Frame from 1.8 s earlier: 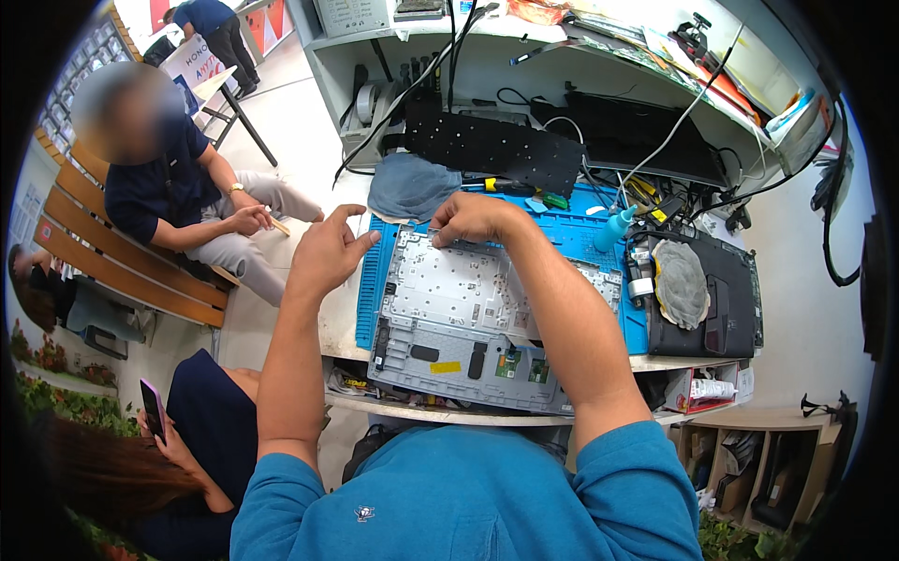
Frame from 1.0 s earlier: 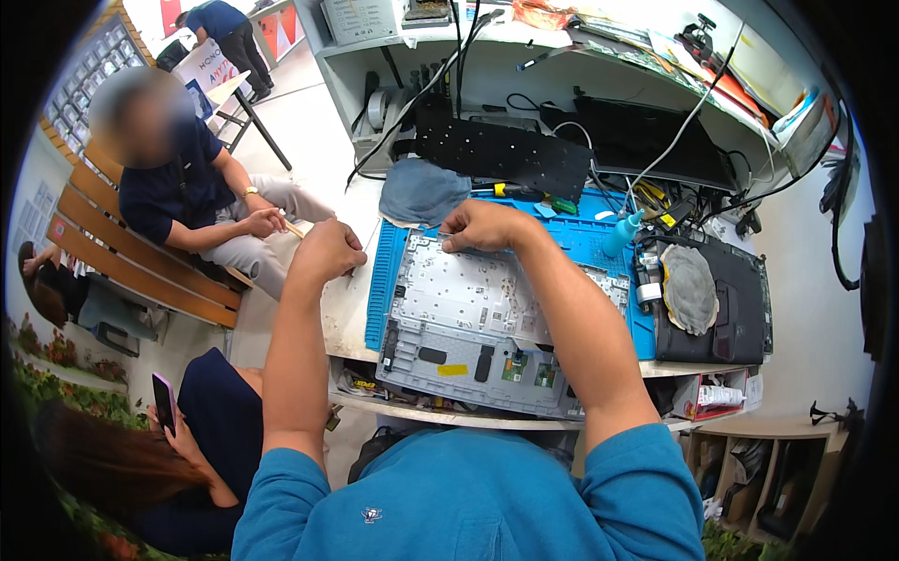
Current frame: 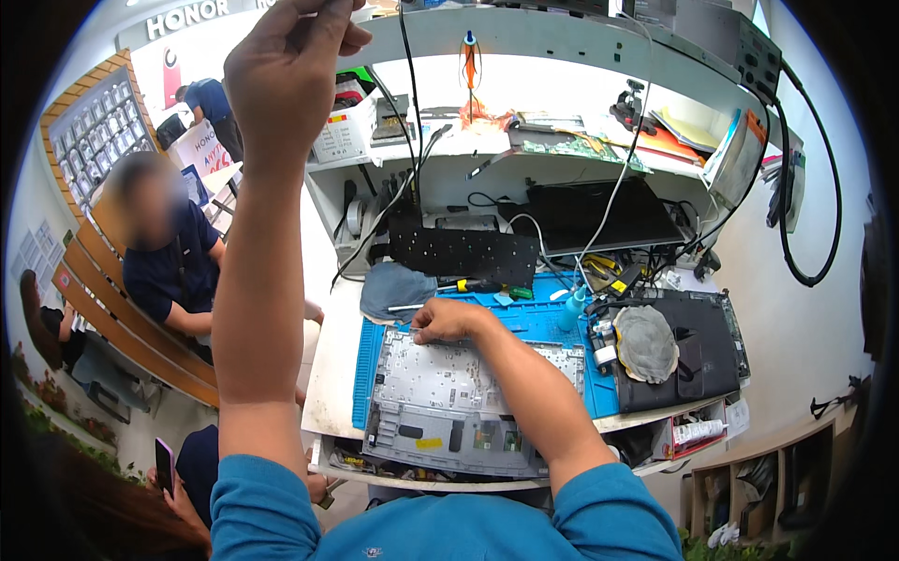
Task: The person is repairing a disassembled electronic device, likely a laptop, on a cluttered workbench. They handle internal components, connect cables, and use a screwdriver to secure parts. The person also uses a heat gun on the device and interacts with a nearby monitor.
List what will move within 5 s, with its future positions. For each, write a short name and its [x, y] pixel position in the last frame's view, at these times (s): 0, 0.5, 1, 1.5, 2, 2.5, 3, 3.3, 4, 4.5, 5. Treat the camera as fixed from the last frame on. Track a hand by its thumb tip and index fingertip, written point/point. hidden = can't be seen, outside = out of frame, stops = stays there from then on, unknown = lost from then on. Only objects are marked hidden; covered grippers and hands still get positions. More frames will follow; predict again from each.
black corded soldering iron: hidden hidden [377, 72] [362, 109] [337, 191] [340, 301] [348, 323] [355, 319] [355, 335] stops
black perforated keyboard backing sheet: [464, 254] [464, 254] [464, 254] [464, 254] [464, 254] [464, 254] [461, 272] [462, 297] stops
left hand: [349, 19]/[357, 2] [372, 132]/[366, 111] [388, 74]/[377, 78] [378, 101]/[376, 95] [357, 185]/[337, 192] [347, 288]/[351, 297] [372, 325]/[376, 317] [375, 331]/[375, 327] [393, 338]/[390, 336] stops

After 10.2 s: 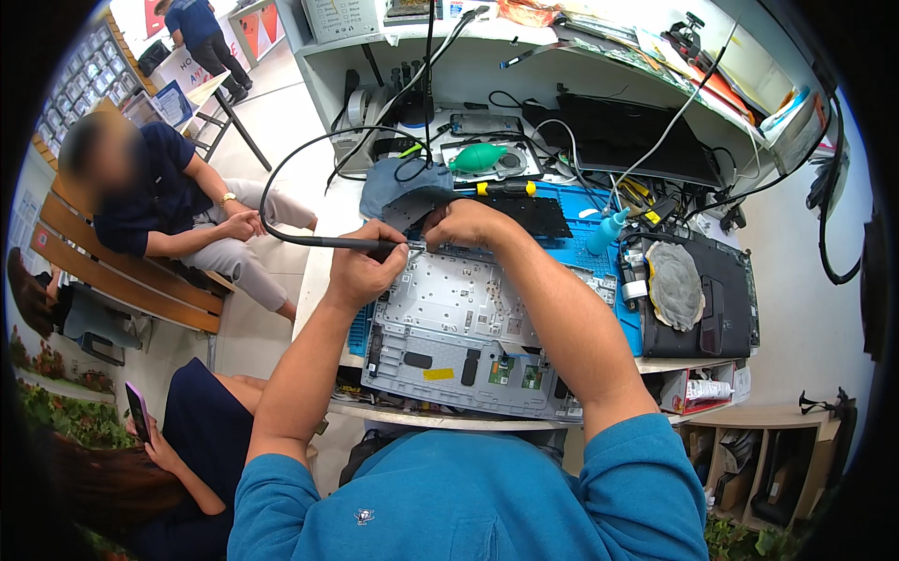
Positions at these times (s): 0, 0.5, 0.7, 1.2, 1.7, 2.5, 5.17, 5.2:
black corded soldering iron: [357, 244] [356, 243] [356, 243] [357, 243] [356, 243] [355, 243] [325, 237] [326, 237]
left hand: [403, 246]/[398, 244] [401, 245]/[395, 244] [402, 245]/[396, 244] [402, 245]/[397, 243] [401, 245]/[396, 242] [401, 245]/[397, 243] [353, 243]/[339, 263] [354, 242]/[340, 263]

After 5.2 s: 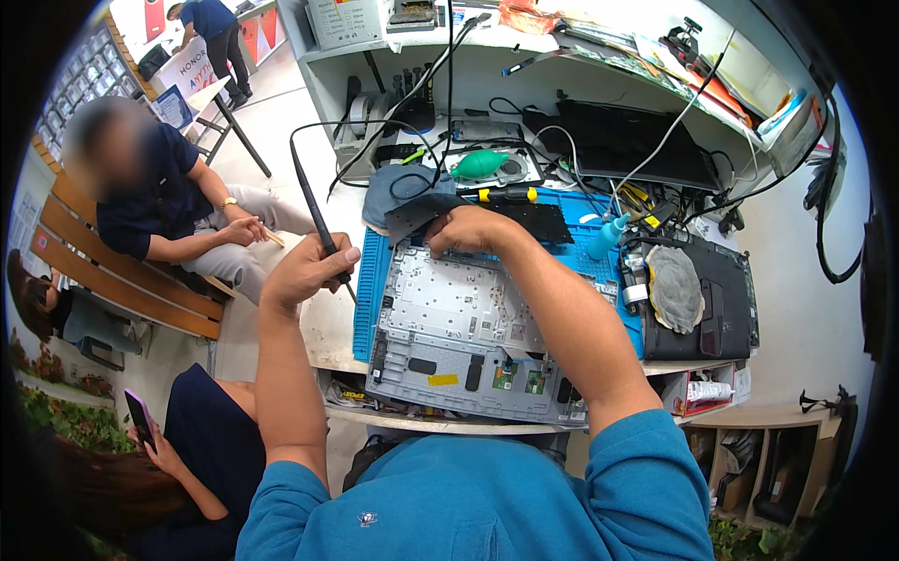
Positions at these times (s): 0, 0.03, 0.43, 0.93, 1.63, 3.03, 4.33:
left hand: [357, 250]/[343, 270] [358, 249]/[344, 270] [349, 244]/[341, 269] [347, 238]/[343, 264] [342, 234]/[341, 260] [334, 233]/[339, 261] [331, 233]/[339, 262]
right hand: [434, 258]/[431, 247] [434, 258]/[431, 247] [434, 258]/[432, 247] [434, 259]/[430, 247] [429, 255]/[429, 248] [412, 260]/[418, 249] [412, 284]/[431, 255]

